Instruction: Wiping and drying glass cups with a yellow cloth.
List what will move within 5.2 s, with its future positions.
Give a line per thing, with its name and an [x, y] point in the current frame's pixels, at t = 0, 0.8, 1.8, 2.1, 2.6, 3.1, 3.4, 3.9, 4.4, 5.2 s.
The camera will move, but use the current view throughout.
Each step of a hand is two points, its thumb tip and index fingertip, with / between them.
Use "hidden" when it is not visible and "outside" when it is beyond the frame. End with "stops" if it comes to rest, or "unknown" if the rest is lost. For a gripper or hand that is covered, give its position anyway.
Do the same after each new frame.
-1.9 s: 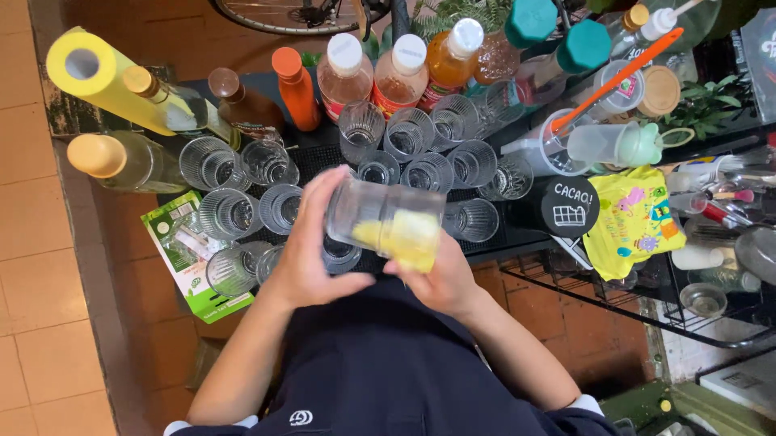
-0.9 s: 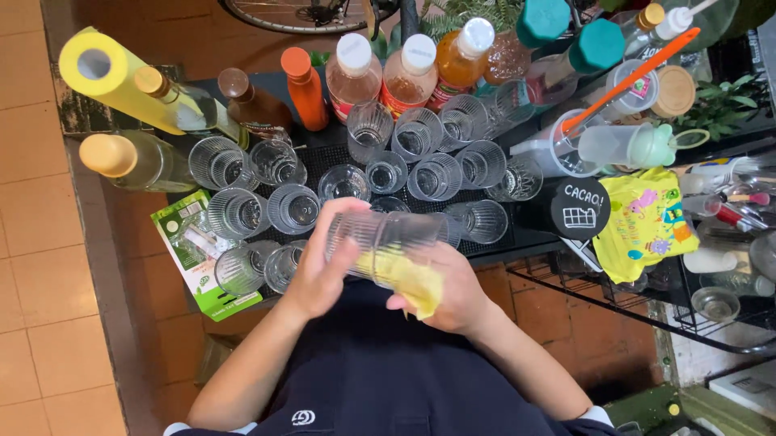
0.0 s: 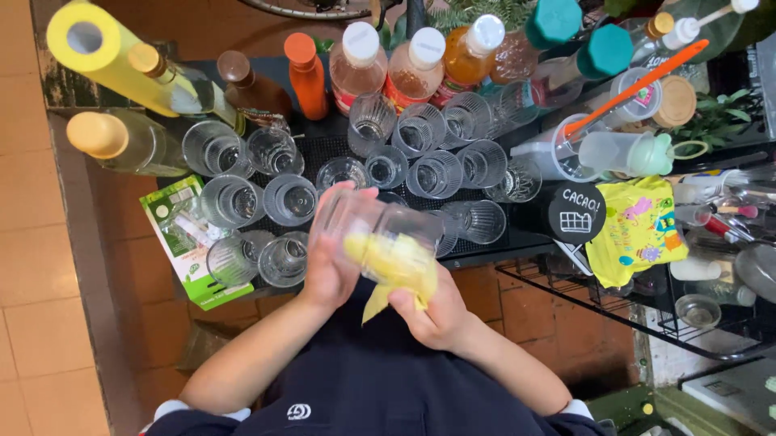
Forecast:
ribbed glass with a middle band: [381, 235] [347, 255] [391, 261] [361, 189] [340, 101] [337, 114] [335, 119] [339, 120] [342, 120] [354, 127]
yellow cloth: [395, 266] [354, 229] [428, 235] [437, 247] [424, 262] [412, 270] [418, 253] [427, 243] [436, 238] [442, 248]
left hand: [324, 245]/[348, 180] [403, 286]/[353, 201] [414, 293]/[415, 221] [374, 236]/[336, 149] [342, 139]/[307, 63] [339, 146]/[314, 85] [336, 150]/[311, 94] [338, 157]/[319, 88] [337, 163]/[322, 97] [367, 135]/[364, 138]
right hand: [391, 294]/[388, 266] [367, 266]/[351, 244] [409, 231]/[399, 216] [445, 232]/[426, 223] [434, 247]/[418, 236] [420, 258]/[403, 246] [463, 228]/[416, 222] [474, 226]/[427, 212] [482, 224]/[443, 207] [475, 226]/[437, 220]

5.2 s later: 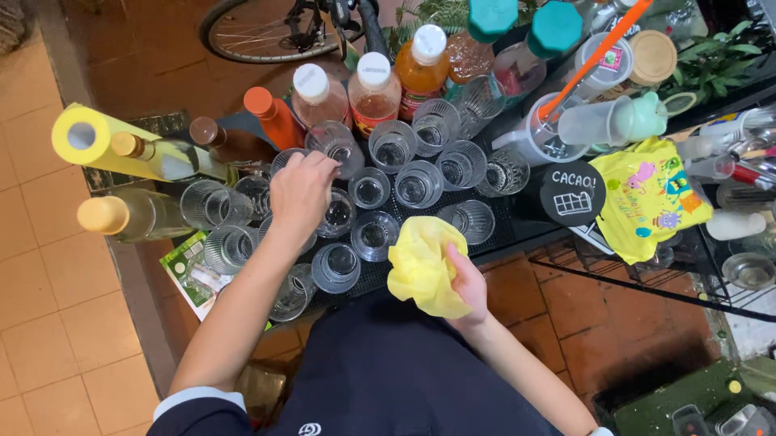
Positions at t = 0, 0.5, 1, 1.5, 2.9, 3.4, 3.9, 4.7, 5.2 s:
yellow cloth: [427, 265] [417, 221] [397, 230] [505, 204] [421, 298] [409, 285] [385, 309] [407, 297] [401, 270]
tall ribbed glass: [335, 148] [333, 197] [396, 286] [350, 234] [387, 278] [402, 285] [397, 327] [406, 293] [383, 271]
left hand: [337, 170]/[335, 173] [336, 229]/[338, 230] [412, 314]/[363, 216] [326, 234]/[377, 217] [378, 296]/[389, 235] [393, 285]/[404, 245] [335, 348]/[375, 259] [378, 270]/[374, 238] [354, 301]/[356, 218]
right hand: [454, 239]/[419, 238] [441, 199]/[406, 192] [423, 228]/[370, 228] [511, 216]/[486, 182] [445, 339]/[417, 305] [411, 343]/[389, 309] [450, 404]/[386, 332] [403, 339]/[404, 317] [420, 326]/[402, 288]

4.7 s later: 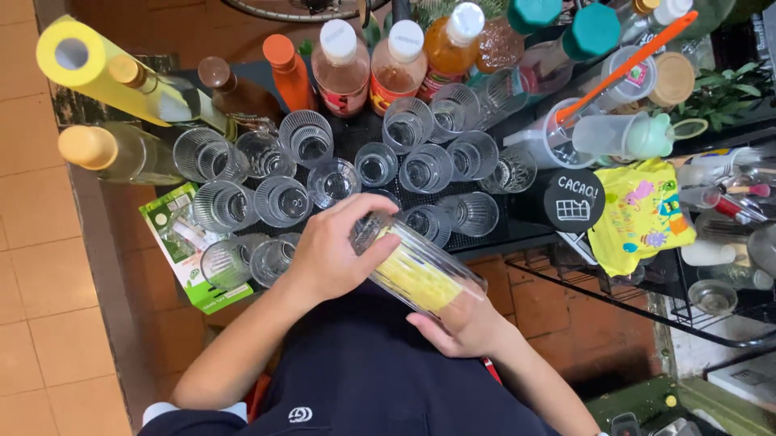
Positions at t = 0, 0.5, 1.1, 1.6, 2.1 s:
yellow cloth: [415, 274] [411, 247] [416, 266] [436, 249] [391, 275]
tall ribbed glass: [417, 269] [396, 244] [414, 267] [385, 236] [370, 278]
left hand: [395, 241]/[392, 209] [370, 269]/[377, 186] [375, 259]/[389, 209] [386, 259]/[369, 194] [358, 290]/[369, 228]
right hand: [407, 314]/[410, 293] [425, 303]/[409, 265] [433, 333]/[407, 282] [418, 272]/[440, 218] [395, 340]/[371, 272]

